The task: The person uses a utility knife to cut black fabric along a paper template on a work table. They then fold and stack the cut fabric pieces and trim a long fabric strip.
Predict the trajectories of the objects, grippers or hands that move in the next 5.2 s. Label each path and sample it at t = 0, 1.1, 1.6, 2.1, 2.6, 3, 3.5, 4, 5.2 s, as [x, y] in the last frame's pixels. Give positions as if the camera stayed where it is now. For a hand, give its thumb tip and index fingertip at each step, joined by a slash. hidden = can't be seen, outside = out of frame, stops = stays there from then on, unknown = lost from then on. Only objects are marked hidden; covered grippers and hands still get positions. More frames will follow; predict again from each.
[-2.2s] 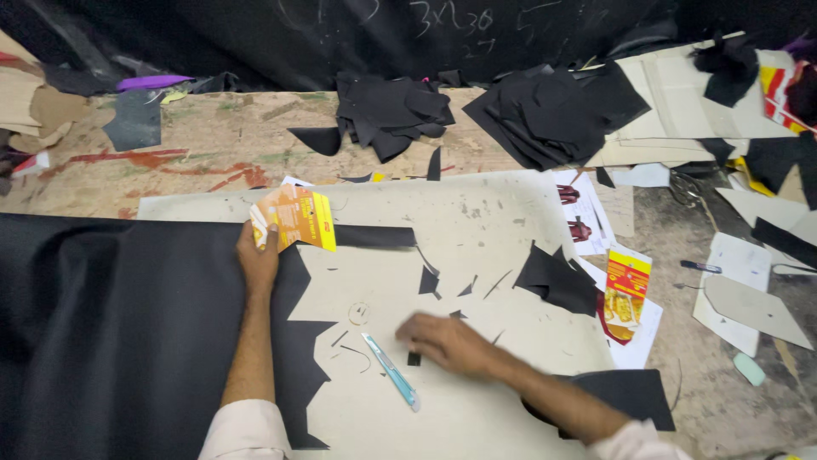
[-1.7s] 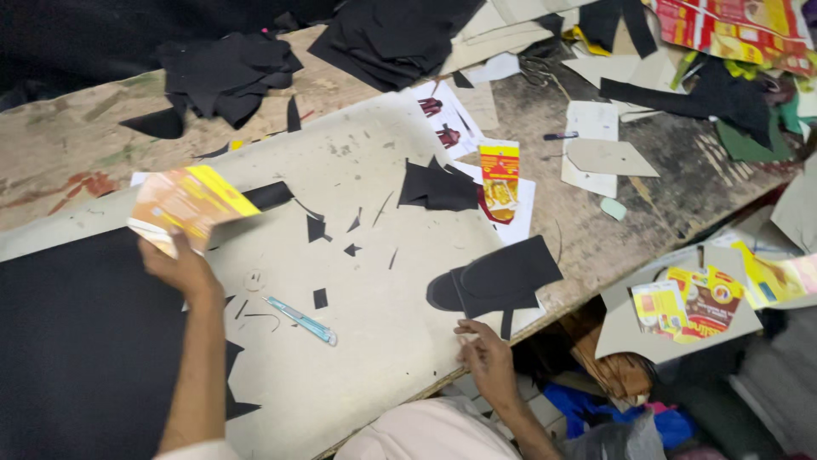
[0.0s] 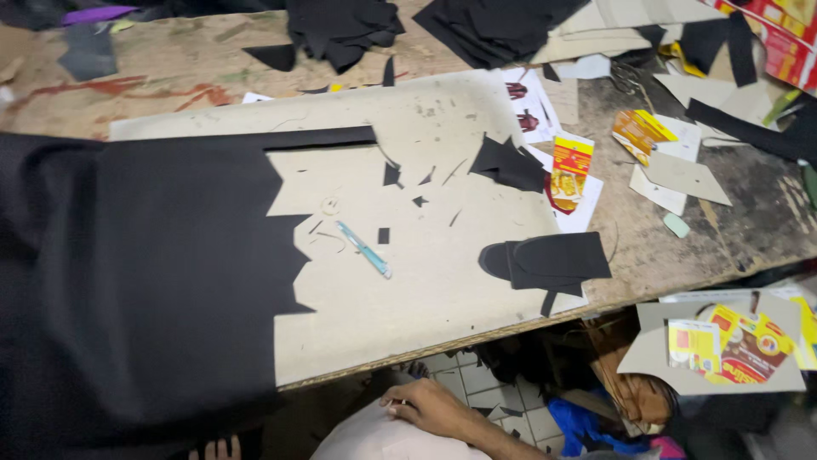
large black fabric sheet: [140, 281] [115, 308] outside [137, 216] [106, 241] [118, 239] [123, 233] [99, 225] [103, 216]
left hand: [152, 453]/[190, 447] outside/[36, 456] outside [89, 357]/[110, 372] [214, 307]/[185, 289] [165, 224]/[122, 213] [33, 309]/[29, 311] [91, 300]/[47, 290] [272, 192]/[264, 164]
right hand: [390, 410]/[383, 401] [246, 411]/[253, 425] [11, 27]/[72, 76] [323, 257]/[333, 267] [311, 286]/[321, 257] [257, 352]/[245, 308] [243, 362]/[235, 320] [306, 300]/[319, 275] [343, 283]/[352, 285]

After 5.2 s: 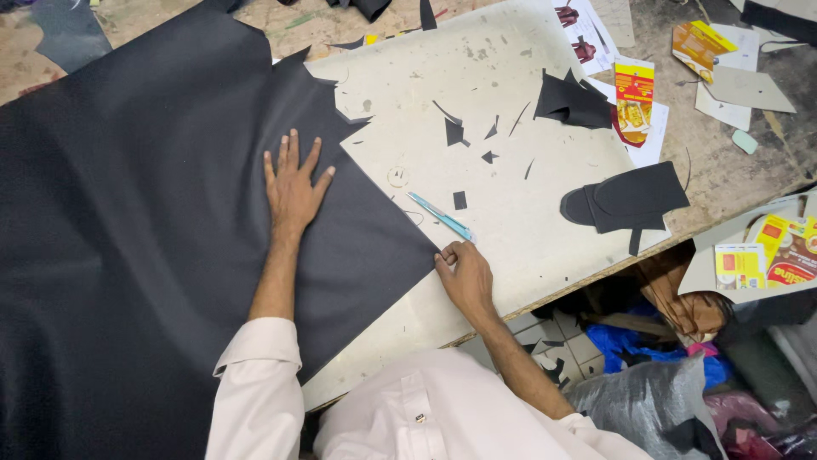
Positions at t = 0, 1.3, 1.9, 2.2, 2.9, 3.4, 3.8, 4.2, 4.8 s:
large black fabric sheet: [185, 230] [182, 214] [149, 279] stops
rounded red and yellow card template: [633, 102] [633, 102] [633, 102] [633, 102] [621, 98] [632, 92] [630, 86] [650, 91] [386, 263]
left hand: [335, 171]/[318, 140] [279, 180]/[251, 156] [272, 178]/[246, 154] [327, 214]/[291, 199] [458, 243]/[417, 230] [384, 267]/[377, 247] [370, 285]/[351, 275] [365, 287]/[351, 276] [337, 292]/[328, 276]
right hand: [438, 258]/[447, 259] [442, 250]/[448, 242] [399, 307]/[378, 278] [603, 121]/[612, 95] [621, 105]/[632, 54] [623, 105]/[645, 43] [625, 95]/[650, 49] [666, 66]/[689, 34] [421, 238]/[416, 204]

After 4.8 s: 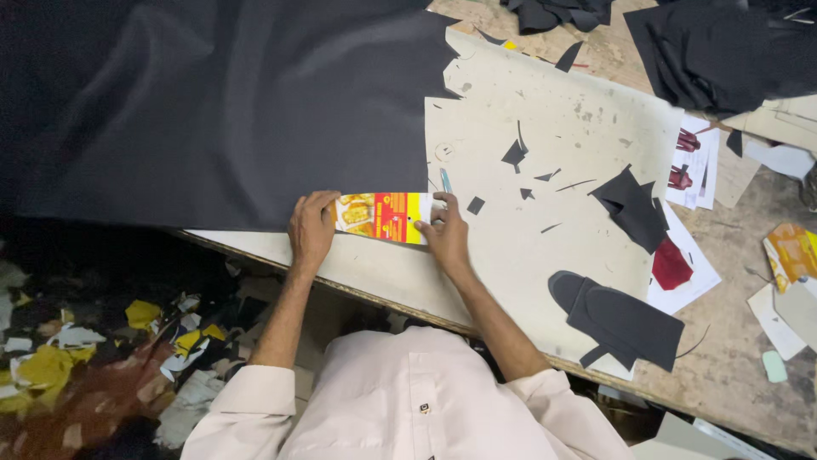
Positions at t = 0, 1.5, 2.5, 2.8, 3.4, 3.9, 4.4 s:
rounded red and yellow card template: [382, 216] [373, 205] [348, 205] [361, 201] [361, 203] [370, 200] [378, 198]
light blue utility knife: [446, 183] [446, 183] [385, 170] [369, 167] [393, 182] [526, 196] [339, 214]
left hand: [332, 207]/[336, 192] [351, 233]/[353, 207] [365, 242]/[376, 217] [367, 245]/[380, 211] [362, 248]/[368, 212] [360, 233]/[388, 209] [356, 196]/[383, 195]
right hand: [423, 224]/[441, 197] [413, 232]/[418, 225] [375, 206]/[364, 183] [344, 189]/[334, 180] [349, 199]/[348, 190] [489, 195]/[480, 183] [324, 210]/[330, 200]

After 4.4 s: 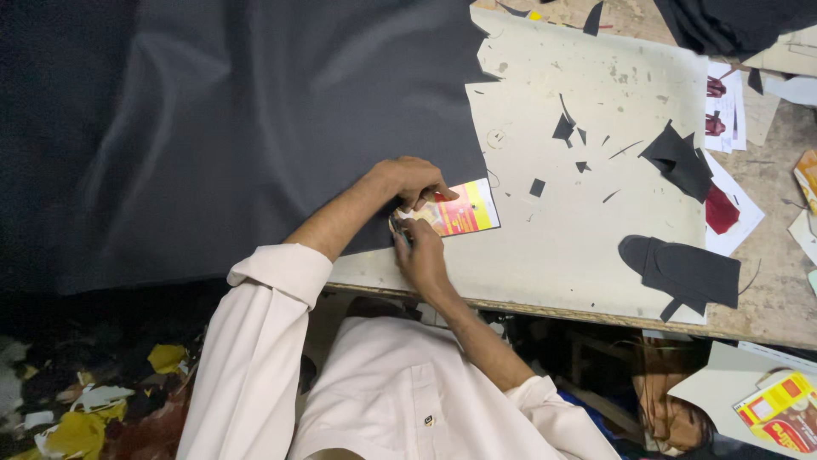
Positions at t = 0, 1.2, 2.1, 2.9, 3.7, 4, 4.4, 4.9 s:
rounded red and yellow card template: [447, 212] [456, 220] [391, 142] [374, 153] stops
light blue utility knife: [401, 234] [564, 196] [552, 209] stops
rounded black fabric piece: hidden hidden [408, 232] [715, 297] [722, 290] [789, 241] [788, 5] [736, 8]
small stack of rounded black fabric pieces: [682, 271] [682, 271] [682, 271] [682, 271] [682, 271] [739, 313] [781, 295] [780, 10]
left hand: [418, 212]/[444, 204] [433, 249]/[437, 205] [367, 157]/[369, 129] [521, 205]/[521, 188] [682, 302]/[686, 282] [689, 300]/[691, 283] [731, 282]/[736, 272] outside
right hand: [397, 238]/[401, 224] [541, 221]/[543, 200] [455, 232]/[461, 216] [765, 309]/[766, 301] [814, 298]/outside outside [812, 25]/outside [735, 146]/[768, 125]

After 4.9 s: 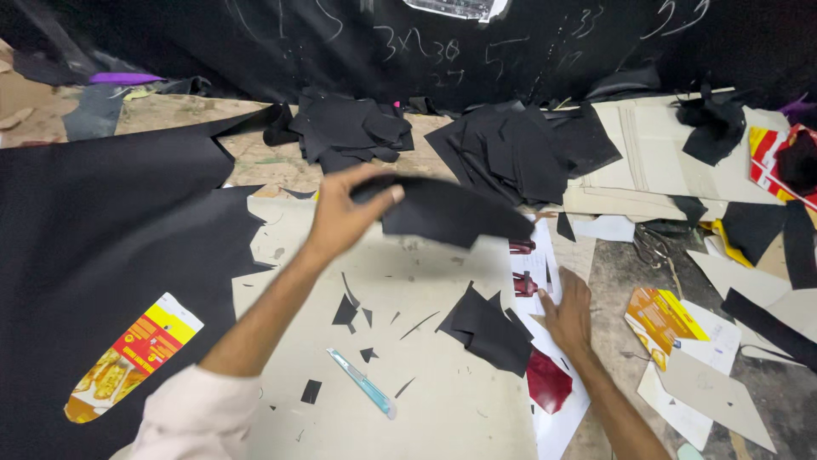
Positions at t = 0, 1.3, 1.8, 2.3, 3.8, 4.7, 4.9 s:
large black fabric sheet: [108, 275] [108, 275] [108, 275] [108, 275] [108, 275] outside outside
light blue utility knife: [363, 383] [363, 383] [363, 383] [367, 384] hidden [523, 388] [523, 388]
small stack of rounded black fabric pieces: [440, 211] [338, 143] stops
jagged black fabric scrap: [488, 330] [476, 337] outside outside hidden hidden hidden
small black fabric offcut: [345, 313] [344, 323] [330, 324] hidden hidden hidden hidden
plain beige card template: [715, 397] [715, 397] [715, 397] [715, 397] [509, 337] [322, 431] [364, 383]
left hand: [394, 198]/[394, 183] [351, 343]/[344, 312] [340, 335]/[344, 322] [297, 373]/[297, 341] outside/[405, 434] outside outside
right hand: [542, 292]/[564, 268] [485, 357]/[500, 332] outside [383, 459]/[384, 424] [520, 380]/[532, 380] [394, 409]/[386, 389] [410, 375]/[413, 344]

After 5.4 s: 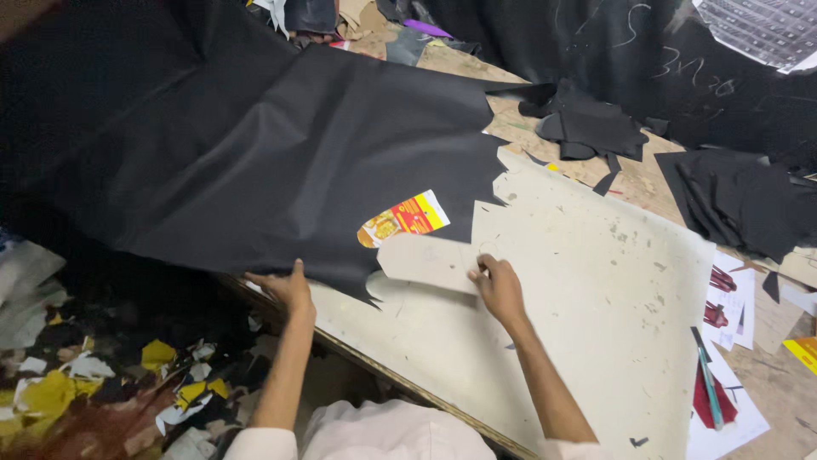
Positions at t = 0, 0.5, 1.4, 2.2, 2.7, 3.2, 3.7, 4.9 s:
large black fabric sheet: [294, 166] [239, 150] hidden hidden hidden hidden hidden hidden
rounded red and yellow card template: [403, 217] [398, 231] [543, 380] [560, 380] outside outside stops
plain beige card template: [431, 262] [388, 201] [582, 395] [602, 371] outside outside stops
stack of wide black fabric panels: [728, 202] [728, 202] [728, 202] [728, 202] [728, 202] [728, 202] [725, 199] [602, 330]
left hand: [298, 264]/[242, 274] [328, 267]/[332, 278] unknown
right hand: [472, 274]/[479, 264] [417, 227]/[448, 204] [570, 426]/[598, 424] [604, 411]/[630, 412] outside [753, 320]/[768, 284] [751, 245]/[750, 215] [644, 428]/[663, 415]

